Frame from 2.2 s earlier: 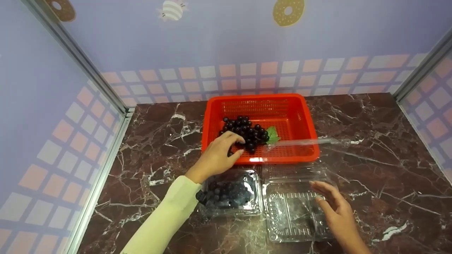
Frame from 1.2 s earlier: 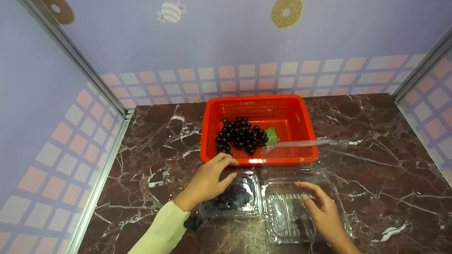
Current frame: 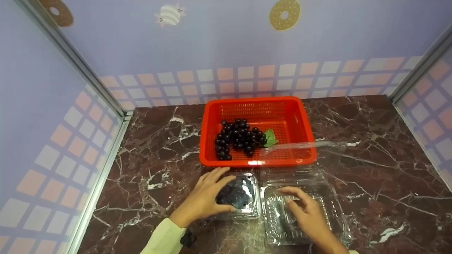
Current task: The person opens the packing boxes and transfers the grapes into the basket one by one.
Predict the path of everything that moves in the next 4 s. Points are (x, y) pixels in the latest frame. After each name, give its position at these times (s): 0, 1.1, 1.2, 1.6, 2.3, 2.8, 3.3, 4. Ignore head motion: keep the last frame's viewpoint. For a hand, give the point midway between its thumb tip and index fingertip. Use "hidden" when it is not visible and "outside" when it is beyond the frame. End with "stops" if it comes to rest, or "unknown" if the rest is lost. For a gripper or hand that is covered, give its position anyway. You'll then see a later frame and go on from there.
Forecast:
empty clear plastic clamshell box: (302, 205) (302, 205) (302, 205) (302, 205) (302, 205) (302, 205) (302, 205) (305, 216)
right hand: (280, 192) (250, 209) (247, 211) (235, 222) (231, 228) (232, 231) (233, 232) (231, 228)

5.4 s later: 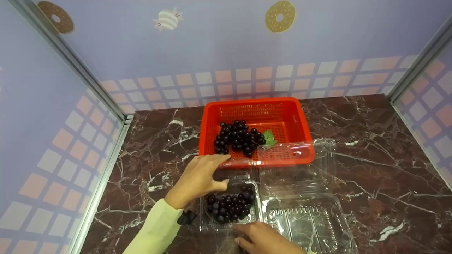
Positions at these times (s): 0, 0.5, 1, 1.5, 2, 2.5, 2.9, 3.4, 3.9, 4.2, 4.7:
left hand: (226, 165) (227, 163) (229, 161) (232, 175) (236, 192) (236, 201) (236, 203) (234, 207) stops

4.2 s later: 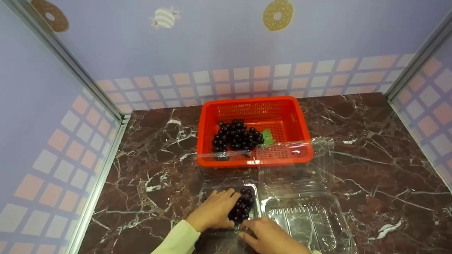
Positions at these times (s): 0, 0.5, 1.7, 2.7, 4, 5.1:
bunch of dark purple grapes: (238, 207) (237, 206) (235, 187) (234, 169) (231, 125) (239, 125)
left hand: (234, 206) (234, 207) (228, 190) (226, 171) (224, 127) (232, 125)
right hand: (236, 232) (236, 233) (235, 231) (238, 219) (254, 195) (263, 183)

